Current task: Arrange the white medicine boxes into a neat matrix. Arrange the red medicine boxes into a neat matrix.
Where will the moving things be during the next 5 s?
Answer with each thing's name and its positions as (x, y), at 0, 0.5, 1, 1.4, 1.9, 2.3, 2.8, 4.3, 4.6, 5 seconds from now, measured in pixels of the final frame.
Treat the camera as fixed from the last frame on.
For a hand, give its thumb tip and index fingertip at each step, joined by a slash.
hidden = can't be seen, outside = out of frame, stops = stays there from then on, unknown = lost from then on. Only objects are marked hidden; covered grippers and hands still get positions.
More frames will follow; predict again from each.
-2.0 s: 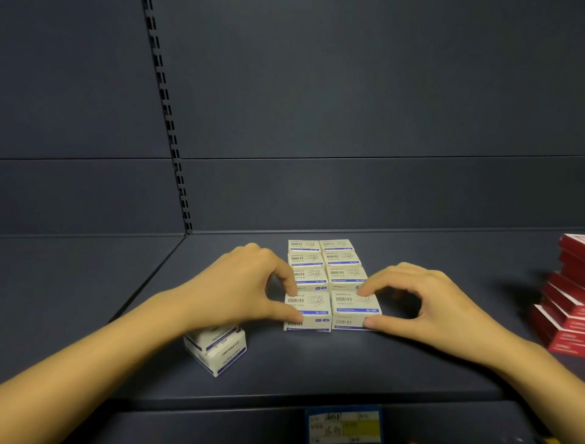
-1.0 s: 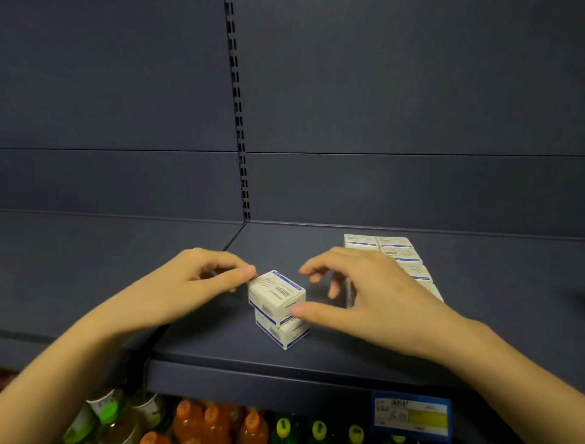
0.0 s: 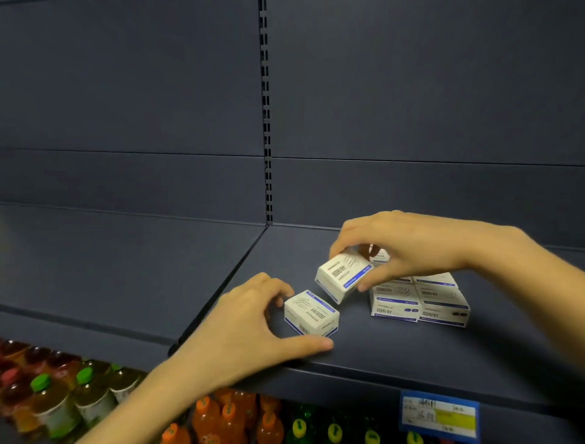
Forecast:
white and blue box: (345, 276) (441, 306) (476, 342) (459, 336) stops
white and blue box: (312, 315) (327, 322) (370, 339) (394, 329) (403, 324) (402, 329) stops
left hand: (329, 353)/(303, 299) (334, 351)/(337, 293) (374, 363)/(371, 316) (405, 347)/(393, 310) (424, 351)/(406, 297) (388, 227)/(384, 225) (380, 237)/(389, 243) outside outside outside
right hand: (351, 289)/(326, 265) (453, 326)/(419, 283) (494, 370)/(458, 315) (475, 363)/(465, 325) (477, 355)/(460, 313) (432, 237)/(426, 226) (417, 243)/(418, 251) outside outside outside

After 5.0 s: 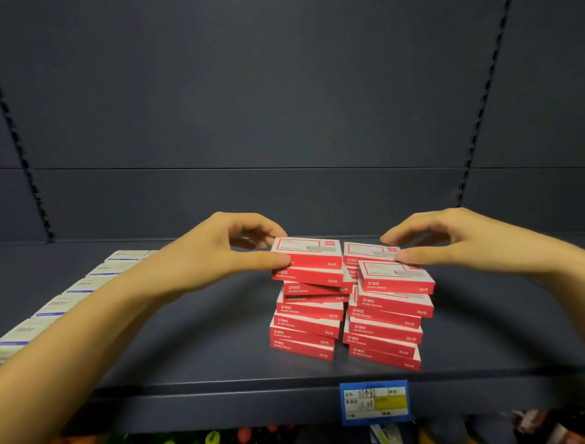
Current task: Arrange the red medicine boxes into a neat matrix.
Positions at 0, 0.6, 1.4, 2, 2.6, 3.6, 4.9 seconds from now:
red and white box: (307, 252) (295, 220) (296, 254) (294, 253) stops
red and white box: (308, 275) (308, 275) (308, 275) (308, 275) (308, 267) (292, 237) (294, 241)
red and white box: (315, 288) (315, 288) (315, 288) (315, 288) (315, 288) (315, 288) (317, 276)
red and white box: (372, 252) (369, 250) (341, 251) (330, 252) (330, 247) stops
red and white box: (396, 276) (396, 276) (396, 276) (396, 276) (393, 274) (341, 220) (330, 240)
left hand: (289, 261)/(293, 243) (288, 220)/(285, 216) (286, 251)/(285, 240) (288, 252)/(285, 246) (285, 277)/(297, 250) (285, 238)/(280, 231) (298, 285)/(303, 264)
right hand: (405, 261)/(378, 244) (392, 252)/(372, 249) (353, 252)/(350, 249) (342, 252)/(335, 243) (419, 274)/(386, 247) (347, 226)/(344, 215) (391, 258)/(370, 248)

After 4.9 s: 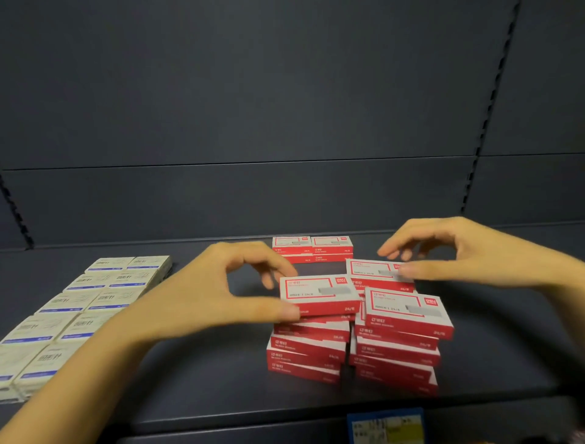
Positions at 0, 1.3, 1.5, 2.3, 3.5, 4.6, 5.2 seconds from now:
red and white box: (319, 295) (291, 267) (293, 266) (294, 272) (294, 272) (294, 272) hidden
red and white box: (315, 318) (315, 318) (315, 318) (315, 302) (291, 262) stops
red and white box: (311, 330) (311, 330) (311, 330) (311, 330) (311, 330) (311, 318) (296, 266)
red and white box: (379, 274) (340, 266) (337, 266) (335, 269) (335, 269) (335, 269) hidden
red and white box: (408, 313) (408, 313) (408, 313) (408, 313) (341, 243) (329, 260) (329, 260)
red and white box: hidden (382, 284) (382, 284) (382, 284) (382, 284) (382, 284) (372, 253)
left hand: (297, 311)/(302, 282) (283, 274)/(281, 258) (282, 272)/(280, 256) (294, 313)/(299, 272) (280, 270)/(281, 258) (292, 338)/(303, 299) (285, 280)/(286, 261)
right hand: (403, 271)/(377, 256) (352, 269)/(342, 254) (348, 272)/(342, 251) (420, 258)/(399, 259) (356, 248)/(351, 237) (416, 297)/(385, 265) (400, 269)/(378, 245)

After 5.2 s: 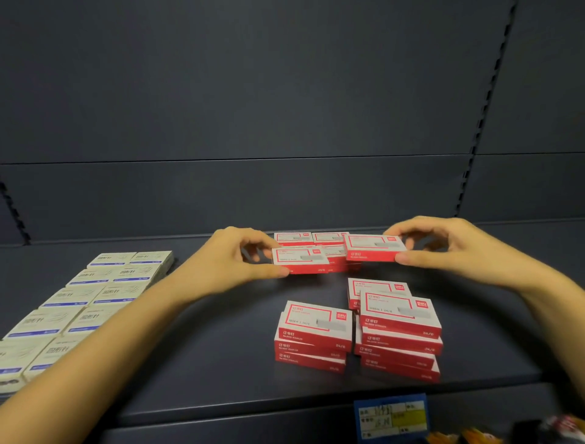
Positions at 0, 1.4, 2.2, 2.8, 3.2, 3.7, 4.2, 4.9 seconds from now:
red and white box: (302, 259) (301, 286) (301, 286) (301, 286) (301, 286) (301, 286) hidden hidden
red and white box: (315, 327) (315, 325) (298, 273) stops
red and white box: (310, 350) (310, 350) (310, 350) (310, 350) (310, 350) (307, 316) (304, 298) (304, 300)
red and white box: (375, 247) (343, 283) stops
red and white box: (400, 314) (397, 311) (352, 244) (347, 267) stops
red and white box: (378, 287) (378, 287) (378, 287) (378, 287) (378, 287) (380, 294) (370, 271) (356, 294)
left hand: (290, 273)/(292, 255) (306, 348)/(312, 306) (294, 281)/(289, 266) (294, 280)/(289, 259) (295, 345)/(303, 303) (294, 332)/(298, 295) (295, 313)/(291, 284) (296, 317)/(289, 292)
right hand: (404, 262)/(381, 239) (439, 338)/(400, 288) (372, 250)/(358, 233) (359, 275)/(356, 256) (408, 292)/(384, 273) (413, 308)/(387, 287) (387, 283)/(374, 259) (388, 297)/(365, 280)

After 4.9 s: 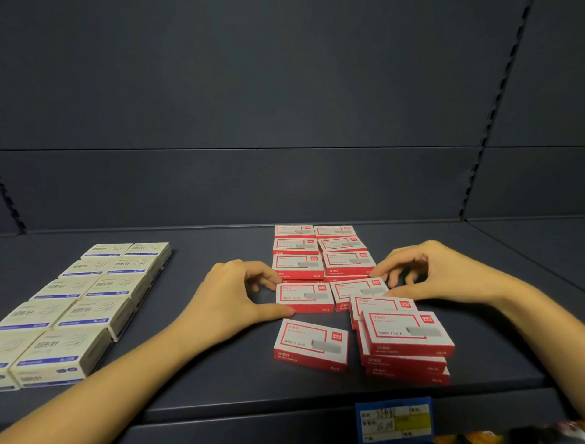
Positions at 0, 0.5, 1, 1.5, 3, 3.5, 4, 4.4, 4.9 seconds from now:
red and white box: (311, 344) (311, 344) (301, 345) (299, 290) (304, 292) stops
red and white box: (408, 333) (408, 333) (406, 332) (358, 269) (358, 283) stops
red and white box: (403, 363) (403, 363) (403, 363) (403, 363) (404, 351) (406, 352) (407, 354) (329, 336) (222, 311)
red and white box: (383, 305) (383, 305) (383, 305) (383, 305) (388, 312) (388, 313) (387, 314) (384, 316) (317, 323)
left hand: (297, 313)/(290, 287) (299, 324)/(297, 294) (283, 358)/(290, 321) (286, 301)/(284, 276) (386, 369)/(363, 318) (391, 353)/(371, 319) (388, 370)/(363, 329) (317, 358)/(295, 317) (197, 340)/(188, 291)
right hand: (393, 294)/(368, 276) (419, 288)/(399, 278) (440, 360)/(409, 313) (380, 285)/(364, 258) (426, 320)/(398, 301) (425, 322)/(396, 304) (409, 326)/(388, 309) (391, 334)/(380, 308) (324, 333)/(308, 295)

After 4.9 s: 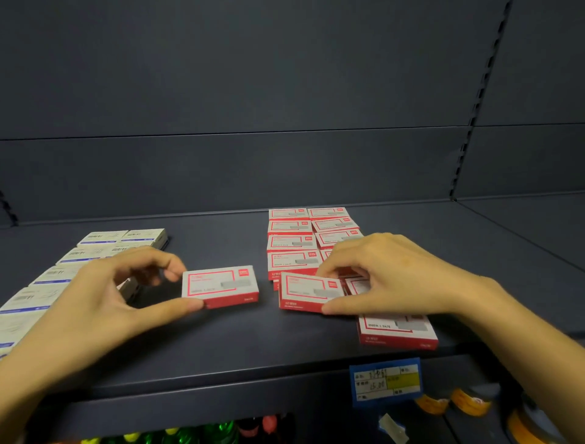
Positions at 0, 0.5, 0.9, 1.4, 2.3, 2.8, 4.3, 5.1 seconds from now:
red and white box: (293, 262) (293, 262) (293, 262) (293, 262) (293, 262) (293, 262) (293, 262) (302, 252)
red and white box: (220, 286) (273, 305) (297, 299) (305, 305) stops
red and white box: (397, 331) (397, 331) (397, 331) (397, 331) (356, 268) (298, 289) stops
red and white box: (311, 292) (361, 295) (361, 293) (363, 299) stops
red and white box: (358, 287) (358, 287) (358, 287) (424, 290) (431, 254) (366, 281) (364, 288) (361, 286)
left hand: (197, 313)/(186, 270) (262, 324)/(244, 299) (287, 314)/(273, 291) (342, 323)/(327, 285) (347, 301)/(337, 253) (289, 310)/(279, 277) (285, 208)/(294, 214) (279, 208)/(302, 225)
right hand: (319, 304)/(303, 271) (366, 310)/(349, 280) (368, 308)/(354, 273) (462, 313)/(420, 276) (467, 276)/(438, 243) (393, 295)/(367, 263) (324, 200)/(316, 213) (350, 203)/(334, 229)

